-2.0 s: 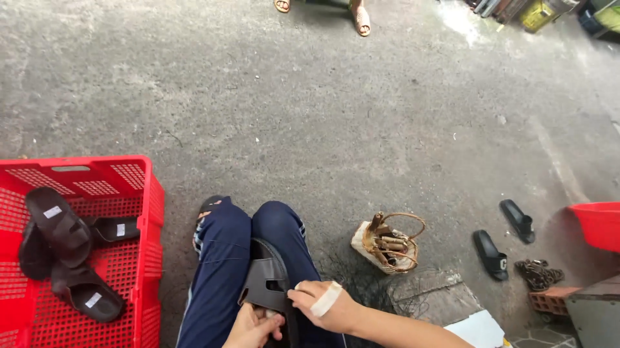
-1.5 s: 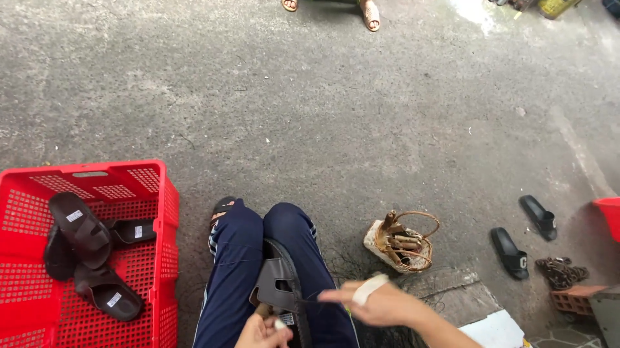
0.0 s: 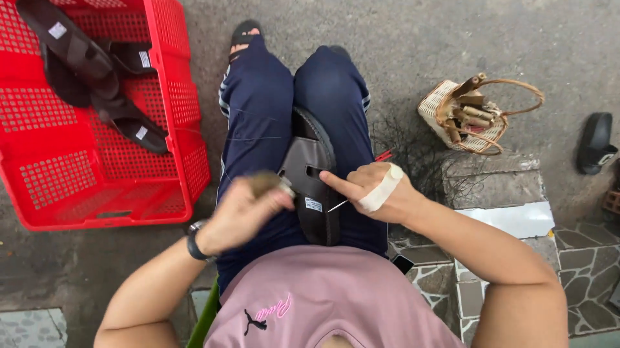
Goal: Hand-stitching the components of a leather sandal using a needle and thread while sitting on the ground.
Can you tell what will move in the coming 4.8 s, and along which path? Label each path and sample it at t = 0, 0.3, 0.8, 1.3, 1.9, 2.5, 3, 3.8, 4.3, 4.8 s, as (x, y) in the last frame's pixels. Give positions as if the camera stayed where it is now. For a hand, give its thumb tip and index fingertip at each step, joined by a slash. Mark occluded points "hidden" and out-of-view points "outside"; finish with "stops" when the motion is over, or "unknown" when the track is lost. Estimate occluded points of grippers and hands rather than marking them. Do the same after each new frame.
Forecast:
dark brown leather sandal: (314, 176) (309, 174) (317, 162) (311, 174) (313, 173) (310, 172) (312, 176) (318, 167) (318, 170) (313, 175)
wooden-handled stitching awl: (341, 204) (342, 192) (331, 183) (335, 187) (370, 176) (379, 205) (341, 190) (358, 181) (331, 183) (336, 190)
thin black thread: (266, 140) (249, 160) (259, 135) (256, 136) (347, 183) (349, 195) (259, 139) stops
left hand: (290, 202)/(296, 211) (221, 140)/(229, 142) (335, 211)/(318, 177) (291, 230)/(297, 225) (316, 198)/(315, 193) (269, 208)/(264, 195) (279, 200)/(269, 202) (325, 215)/(315, 170) (318, 205)/(308, 169) (307, 221)/(314, 218)
right hand: (344, 188)/(324, 175) (346, 193)/(331, 172) (355, 204)/(333, 182) (346, 196)/(338, 187) (398, 191)/(371, 169) (390, 204)/(390, 194) (338, 192)/(326, 166) (359, 190)/(338, 182) (342, 190)/(332, 182) (347, 193)/(336, 184)

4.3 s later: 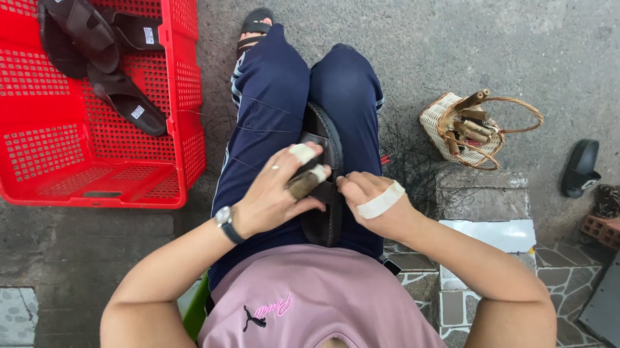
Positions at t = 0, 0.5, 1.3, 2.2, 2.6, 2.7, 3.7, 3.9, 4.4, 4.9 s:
wooden-handled stitching awl: (338, 183) (343, 190) (339, 228) (385, 186) (349, 197) (352, 190) (371, 176) (339, 171) stops
thin black thread: (269, 131) (270, 133) (279, 134) (277, 132) (272, 130) (267, 126) (266, 121) (270, 125) (260, 118) (264, 125)
left hand: (325, 203)/(317, 166) (312, 219)/(319, 216) (306, 222)/(308, 213) (276, 194)/(262, 179) (307, 220)/(307, 225) (264, 175)/(273, 185) (334, 192)/(319, 166) (339, 190)/(326, 154) (313, 177)/(309, 173) (320, 179)/(319, 161)
right hand: (348, 190)/(339, 181) (353, 193)/(343, 184) (355, 230)/(334, 227) (388, 180)/(384, 153) (348, 181)/(329, 167) (356, 176)/(330, 163) (373, 187)/(347, 170) (362, 183)/(342, 166) (349, 185)/(347, 176) (350, 183)/(345, 166)

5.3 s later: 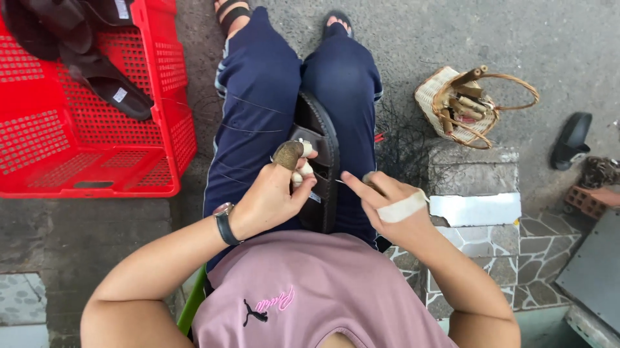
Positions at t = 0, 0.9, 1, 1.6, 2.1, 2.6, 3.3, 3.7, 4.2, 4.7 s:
dark brown leather sandal: (319, 160) (319, 154) (317, 156) (312, 152) (307, 149) (308, 145) (308, 155) (307, 154) (309, 160) (301, 149)
wooden-handled stitching awl: (366, 185) (330, 169) (331, 173) (382, 173) (347, 187) (342, 169) (390, 198) (572, 162) (338, 177) (335, 169)
thin black thread: (254, 130) (254, 124) (251, 125) (345, 167) (256, 119) (258, 120) (340, 183) (254, 136) (217, 102) (240, 134)
left hand: (314, 179)/(316, 155) (314, 173)/(315, 144) (308, 171)/(308, 144) (301, 128)/(302, 123) (296, 193)/(302, 172) (296, 185)/(304, 174) (299, 150)/(284, 143) (109, 94)/(113, 63) (304, 121)/(303, 149) (165, 100)/(155, 107)
right hand: (369, 193)/(346, 175) (338, 176)/(335, 168) (336, 179)/(335, 170) (390, 190)/(368, 171) (342, 198)/(340, 191) (319, 166)/(314, 156) (383, 213)/(383, 218) (571, 151)/(548, 142) (348, 160)/(327, 152) (348, 176)/(337, 164)

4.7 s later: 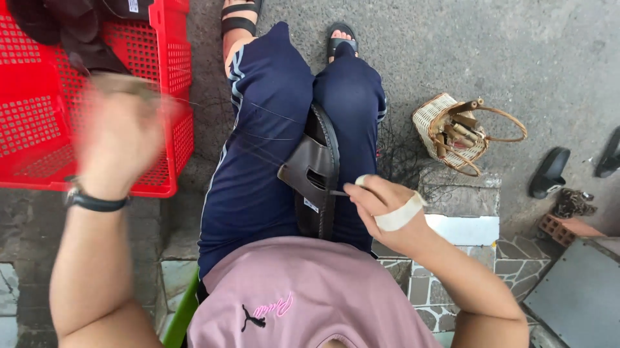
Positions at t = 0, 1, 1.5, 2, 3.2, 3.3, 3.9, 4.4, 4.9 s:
wooden-handled stitching awl: (345, 193) (341, 184) (342, 184) (337, 187) (371, 194) (385, 200) (334, 206) (462, 172) (350, 193)
thin black thread: (254, 150) (267, 140) (266, 138) (250, 157) (258, 160) (259, 165) (265, 151) (278, 159) (269, 156)
left hand: (184, 112)/(172, 117) (123, 116)/(90, 82) (322, 186)/(316, 180) (4, 185)/outside (334, 208)/(332, 184) (340, 202)/(333, 189) (315, 221)/(312, 188) (232, 156)/(245, 109) (312, 144)/(314, 161)
right hand: (357, 201)/(348, 189) (347, 192)/(350, 181) (349, 193)/(347, 184) (344, 197)/(344, 188) (365, 200)/(344, 184) (390, 211)/(360, 189) (323, 207)/(319, 202) (460, 176)/(451, 147) (350, 174)/(330, 166)

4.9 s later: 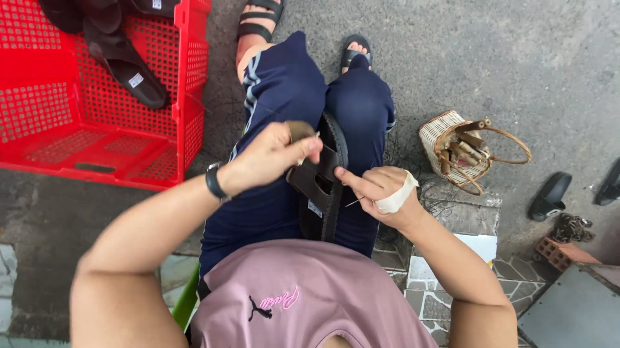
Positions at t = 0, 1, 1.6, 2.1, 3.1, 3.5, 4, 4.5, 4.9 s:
dark brown leather sandal: (321, 176) (329, 181) (325, 167) (332, 164) (329, 180) (327, 178) (324, 181) stops
wooden-handled stitching awl: (356, 201) (346, 185) (349, 187) (392, 190) (391, 209) (334, 206) (394, 207) (370, 198) (363, 203)
thin black thread: (279, 160) (263, 155) (261, 155) (276, 159) (266, 167) (269, 155) (339, 187) (282, 119) (274, 138)
left hand: (323, 151)/(324, 168) (342, 203)/(332, 164) (332, 202)/(335, 198) (337, 200)/(338, 184) (306, 217)/(312, 183) (306, 194)/(306, 173) (281, 161)/(273, 155) (308, 182)/(299, 172) (324, 126)/(324, 146)
right hand: (357, 183)/(338, 173) (367, 197)/(348, 182) (354, 194)/(348, 183) (418, 198)/(385, 179) (367, 213)/(366, 212) (335, 197)/(329, 193) (417, 174)/(418, 178) (356, 201)/(357, 168) (358, 183)/(343, 172)

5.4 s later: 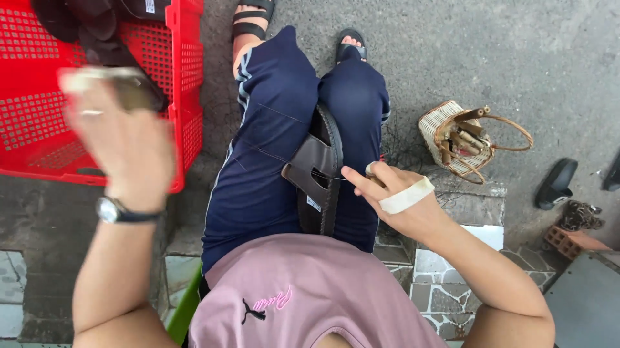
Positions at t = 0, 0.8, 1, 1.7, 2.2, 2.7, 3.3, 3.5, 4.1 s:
wooden-handled stitching awl: (366, 178) (367, 176) (342, 174) (346, 175) (374, 180) (370, 187) (361, 190) (358, 192) (349, 195)
thin black thread: (260, 152) (257, 147) (253, 148) (253, 164) (254, 172) (269, 133) (306, 167) (274, 156) (281, 118)
left hand: (171, 125)/(138, 87) (339, 200)/(339, 156) (339, 198)/(333, 153) (320, 194)/(323, 184) (333, 192)/(328, 161) (326, 193)/(321, 154) (278, 158)/(257, 166) (182, 127)/(182, 98) (311, 170)/(313, 186)
right hand: (363, 187)/(345, 170) (367, 184)/(347, 170) (350, 178)/(344, 171) (354, 176)/(342, 168) (373, 184)/(351, 170) (356, 195)/(352, 192) (583, 160)/(546, 167) unknown

